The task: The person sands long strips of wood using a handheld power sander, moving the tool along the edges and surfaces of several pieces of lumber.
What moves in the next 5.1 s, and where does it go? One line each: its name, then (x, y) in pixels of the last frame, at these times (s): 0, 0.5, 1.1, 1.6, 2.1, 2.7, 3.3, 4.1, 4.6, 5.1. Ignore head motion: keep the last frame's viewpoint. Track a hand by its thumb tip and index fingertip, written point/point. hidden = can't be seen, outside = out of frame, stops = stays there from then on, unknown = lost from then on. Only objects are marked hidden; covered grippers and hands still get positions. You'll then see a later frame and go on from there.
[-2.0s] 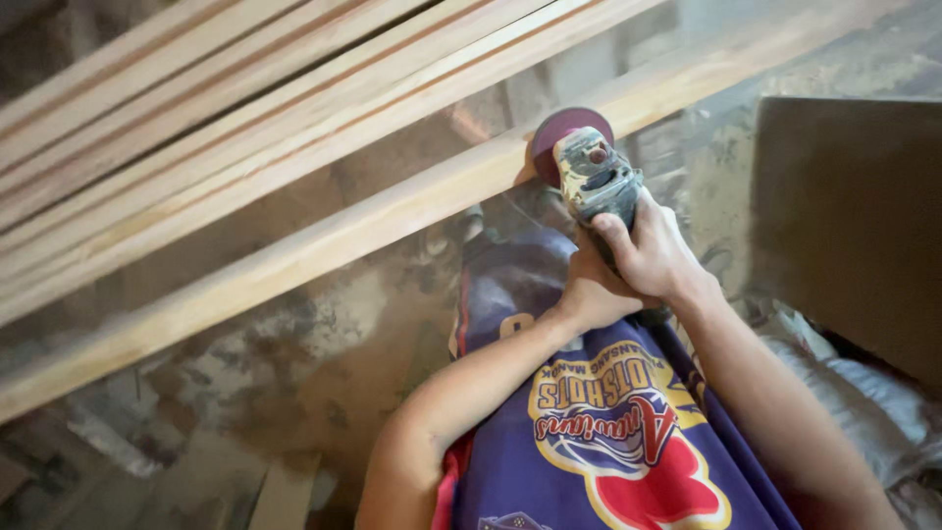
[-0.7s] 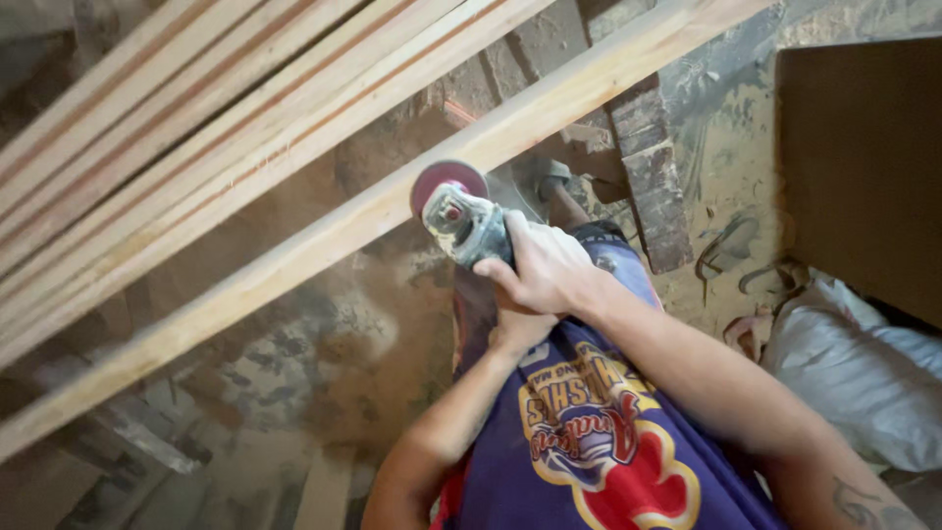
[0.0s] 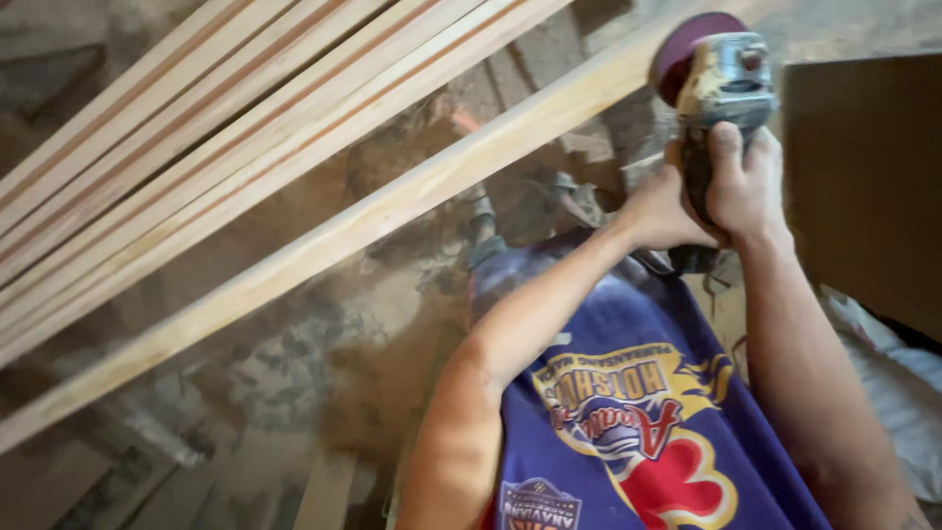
handheld power sander with maroon disc: (721, 118) (472, 210) (522, 184) (733, 140) (770, 218) (792, 225) (783, 224) (491, 216) (642, 183) (719, 161)
long pale wood strip: (361, 224) (361, 224) (361, 224) (361, 224) (412, 163) (423, 205) (385, 213) (374, 204) stops
left hand: (730, 238)/(703, 141) (564, 295)/(528, 237) (602, 281)/(548, 212) (715, 265)/(693, 172) (518, 117)/(496, 81) (539, 170)/(533, 139) (553, 207)/(535, 168) (583, 285)/(534, 231) (703, 286)/(661, 226) (765, 272)/(712, 201)
right hand: (713, 125)/(703, 117) (471, 243)/(492, 196) (512, 224)/(533, 182) (707, 169)/(715, 141) (723, 234)/(739, 211) (744, 239)/(764, 213) (855, 251)/(779, 205) (482, 241)/(489, 224) (637, 204)/(631, 196) (713, 180)/(702, 169)

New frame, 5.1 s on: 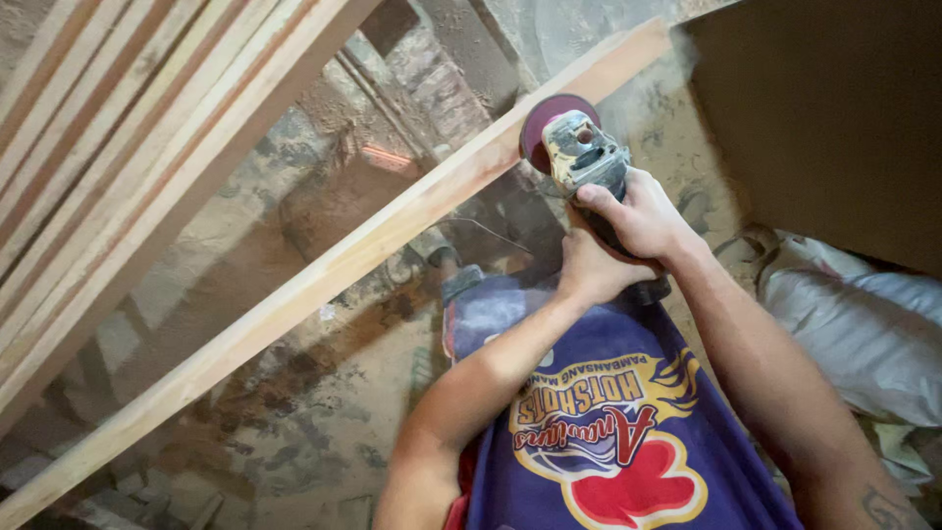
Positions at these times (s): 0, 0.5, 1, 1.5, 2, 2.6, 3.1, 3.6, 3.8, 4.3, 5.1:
handheld power sander with maroon disc: (593, 169) (640, 132) (695, 88) (555, 155) (474, 200) (521, 186) (625, 128) (686, 79) (654, 79) (459, 183) (622, 97)
left hand: (662, 265)/(604, 205) (708, 231)/(644, 171) (734, 201)/(681, 126) (610, 258)/(539, 173) (543, 289)/(482, 218) (603, 259)/(548, 203) (695, 219)/(643, 166) (730, 193)/(664, 117) (689, 201)/(630, 110) (560, 246)/(502, 196) (692, 199)/(615, 124)
right hand: (585, 191)/(581, 180) (633, 151)/(629, 152) (695, 93)/(676, 104) (547, 168)/(540, 167) (465, 218)/(463, 209) (516, 208)/(516, 189) (618, 145)/(612, 137) (682, 91)/(665, 100) (650, 89)/(631, 97) (452, 205)/(457, 179) (617, 107)/(607, 109)

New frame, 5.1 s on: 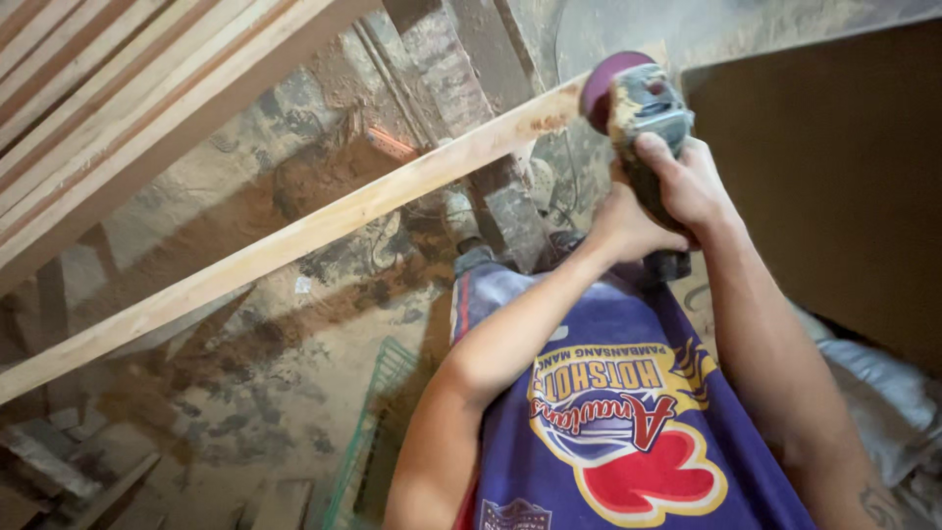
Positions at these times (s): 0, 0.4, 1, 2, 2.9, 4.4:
handheld power sander with maroon disc: (648, 130) (651, 131) (605, 182) (632, 180) (345, 311) (752, 377)
left hand: (694, 238)/(634, 154) (664, 254)/(636, 155) (654, 285)/(612, 208) (630, 305)/(620, 262) (421, 382)/(404, 333) (528, 350)/(551, 325)
right hand: (644, 138)/(631, 138) (647, 137)/(632, 133) (594, 206)/(588, 196) (638, 214)/(612, 185) (340, 374)/(332, 323) (767, 395)/(763, 357)

